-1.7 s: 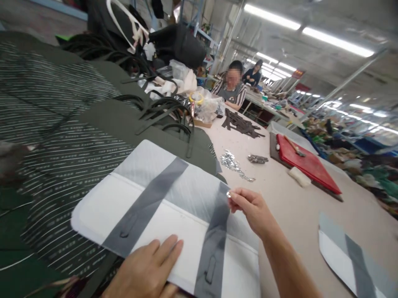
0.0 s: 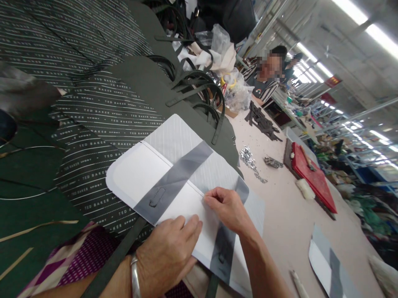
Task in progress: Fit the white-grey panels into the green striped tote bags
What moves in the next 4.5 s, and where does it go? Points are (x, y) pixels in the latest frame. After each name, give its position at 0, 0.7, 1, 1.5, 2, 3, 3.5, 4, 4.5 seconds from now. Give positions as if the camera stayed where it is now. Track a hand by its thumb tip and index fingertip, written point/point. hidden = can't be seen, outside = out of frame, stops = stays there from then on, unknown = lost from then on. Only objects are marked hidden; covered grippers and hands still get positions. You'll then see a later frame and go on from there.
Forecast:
white-handled hand tool: (298, 286) (298, 286) (298, 286) (298, 286) outside (236, 220) (243, 217) (238, 214) (221, 195)
small silver metal washer: (204, 197) (203, 198) (209, 209) stops
right hand: (208, 199)/(205, 203) (207, 200)/(205, 205) (216, 197)/(215, 193) (287, 276)/(286, 264) outside (266, 214)/(259, 220) (275, 213)/(263, 217) (266, 213)/(249, 222) (217, 171)/(209, 182)

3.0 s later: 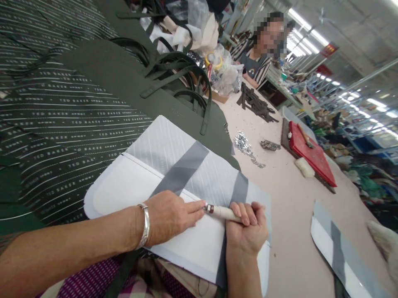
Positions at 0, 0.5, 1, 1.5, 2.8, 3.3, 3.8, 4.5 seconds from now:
green striped bag panel with white-grey back: (183, 195) (182, 194) (183, 195) (190, 190) hidden (268, 223) outside (350, 256)
white-handled hand tool: (231, 214) (235, 214) (228, 217) (209, 193) hidden hidden hidden outside
left hand: (191, 221)/(202, 213) (191, 218)/(201, 215) (191, 219)/(196, 216) (189, 218)/(191, 217) unknown
right hand: (264, 202)/(256, 210) (271, 204)/(259, 210) (260, 207)/(241, 220) (201, 166)/(195, 179) unknown

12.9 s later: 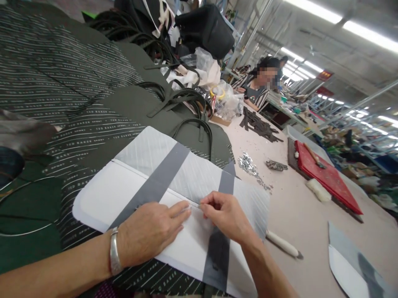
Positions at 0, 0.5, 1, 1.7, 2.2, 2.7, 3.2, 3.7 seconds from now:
green striped bag panel with white-grey back: (177, 199) (173, 199) (174, 198) (174, 199) (170, 196) (166, 196) (168, 194) (170, 197)
white-handled hand tool: (282, 243) (282, 243) (282, 243) (285, 240) (220, 215) (219, 216) (231, 216) (237, 230)
small silver metal washer: (199, 205) (191, 204) (223, 245) stops
right hand: (204, 207)/(201, 209) (196, 207)/(191, 208) (268, 221)/(268, 212) (322, 238)/(310, 245) (242, 203)/(238, 221) (238, 203)/(237, 223) (246, 204)/(247, 224) (252, 208)/(246, 228)

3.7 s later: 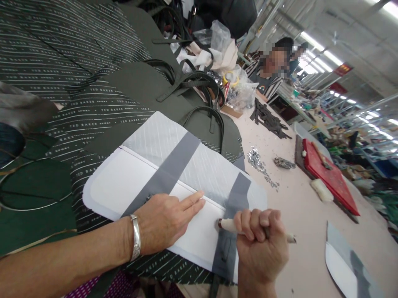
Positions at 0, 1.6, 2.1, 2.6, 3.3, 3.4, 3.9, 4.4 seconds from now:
green striped bag panel with white-grey back: (180, 189) (211, 230) (204, 233) (197, 232) (203, 231) (203, 233) (199, 232) (197, 231)
white-handled hand tool: (252, 229) hidden outside (258, 238) (270, 242) (268, 242) (269, 257) (254, 249)
left hand: (185, 217)/(203, 204) (210, 255)/(224, 241) (211, 255)/(228, 244) (213, 259)/(230, 246) (216, 259)/(229, 248) (216, 258)/(229, 249) (220, 263)/(227, 253) (218, 263)/(225, 251)

